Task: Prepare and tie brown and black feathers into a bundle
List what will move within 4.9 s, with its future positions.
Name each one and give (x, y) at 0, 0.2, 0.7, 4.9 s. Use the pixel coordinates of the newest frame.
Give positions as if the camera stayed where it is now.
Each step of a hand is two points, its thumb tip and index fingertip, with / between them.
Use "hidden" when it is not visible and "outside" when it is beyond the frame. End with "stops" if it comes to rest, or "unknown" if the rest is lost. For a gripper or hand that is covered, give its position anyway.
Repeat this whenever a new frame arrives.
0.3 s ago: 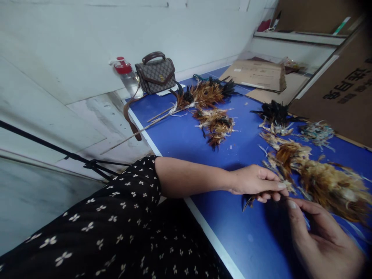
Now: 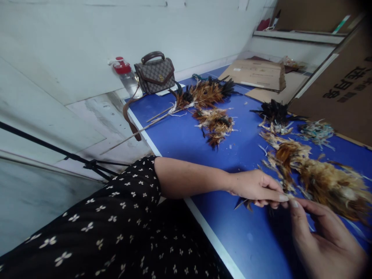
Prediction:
left hand: (304, 214)/(284, 208) (304, 215)/(286, 209) (295, 208)/(280, 204) (305, 203)/(287, 203)
right hand: (290, 204)/(293, 201) (290, 204)/(294, 193) (282, 208)/(286, 193) unknown

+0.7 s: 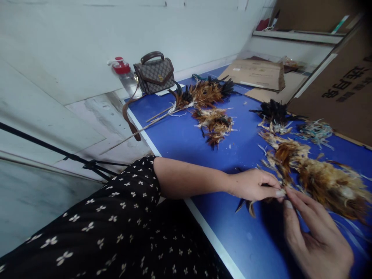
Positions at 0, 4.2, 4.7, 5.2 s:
brown and black feather bundle: (253, 203) (250, 204) (250, 224) (254, 205)
white plastic tying string: hidden (308, 221) (296, 220) (294, 212)
left hand: (294, 207)/(279, 203) (303, 202)/(286, 202) (286, 242)/(279, 241) (291, 188)/(284, 196)

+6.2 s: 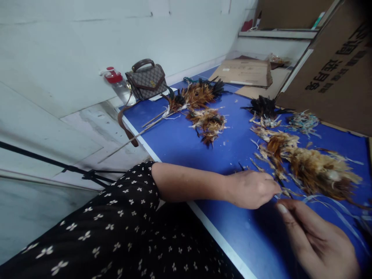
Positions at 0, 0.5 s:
right hand: (280, 213)/(273, 208) (273, 208)/(272, 212)

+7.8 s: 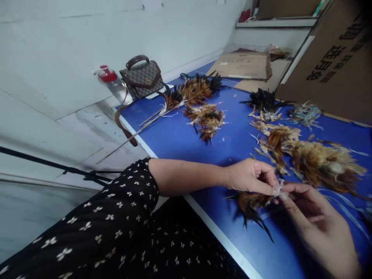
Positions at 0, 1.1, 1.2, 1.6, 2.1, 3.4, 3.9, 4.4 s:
brown and black feather bundle: (254, 205) (254, 199) (253, 201) (253, 201) (256, 198) (262, 203) (261, 201) (264, 224)
white plastic tying string: (279, 190) (283, 188) (282, 188) (280, 189) (280, 187) (283, 189) (280, 186) (276, 198)
left hand: (283, 207)/(270, 187) (283, 193)/(276, 187) (283, 192)/(276, 187) (283, 194)/(276, 188) (284, 195)/(268, 181) (289, 197)/(270, 184) (291, 189)/(270, 180) (289, 207)/(272, 194)

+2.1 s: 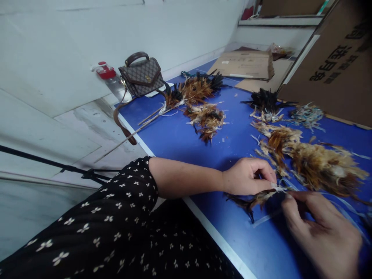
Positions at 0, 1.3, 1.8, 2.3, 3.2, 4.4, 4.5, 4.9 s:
brown and black feather bundle: (256, 201) (262, 207) (261, 205) (264, 228) (262, 220) (260, 215) stops
white plastic tying string: (280, 191) (283, 193) (281, 190) (277, 201) (282, 197) (276, 194) (277, 194) (279, 197)
left hand: (284, 199)/(268, 184) (290, 201)/(270, 187) (293, 193)/(271, 183) (290, 212)/(273, 198) (292, 205)/(277, 191) (285, 198)/(274, 188) (280, 199)/(275, 191) (282, 204)/(277, 192)
right hand: (285, 198)/(285, 199) (289, 204)/(289, 205) (297, 207)/(297, 204) unknown

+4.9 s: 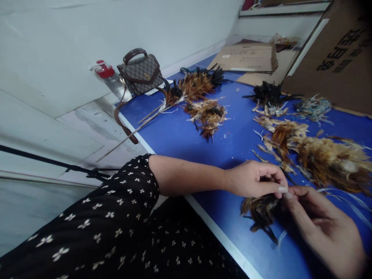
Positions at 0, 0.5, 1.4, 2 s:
brown and black feather bundle: (262, 210) (262, 215) (256, 204) (265, 211)
white plastic tying string: (285, 194) (288, 195) (283, 189) (278, 185)
left hand: (288, 201)/(283, 189) (304, 202)/(287, 188) (296, 194)/(280, 183) (283, 183)/(278, 177)
right hand: (278, 201)/(282, 195) (282, 204)/(288, 195) (280, 194)/(287, 183) (281, 198)/(282, 191)

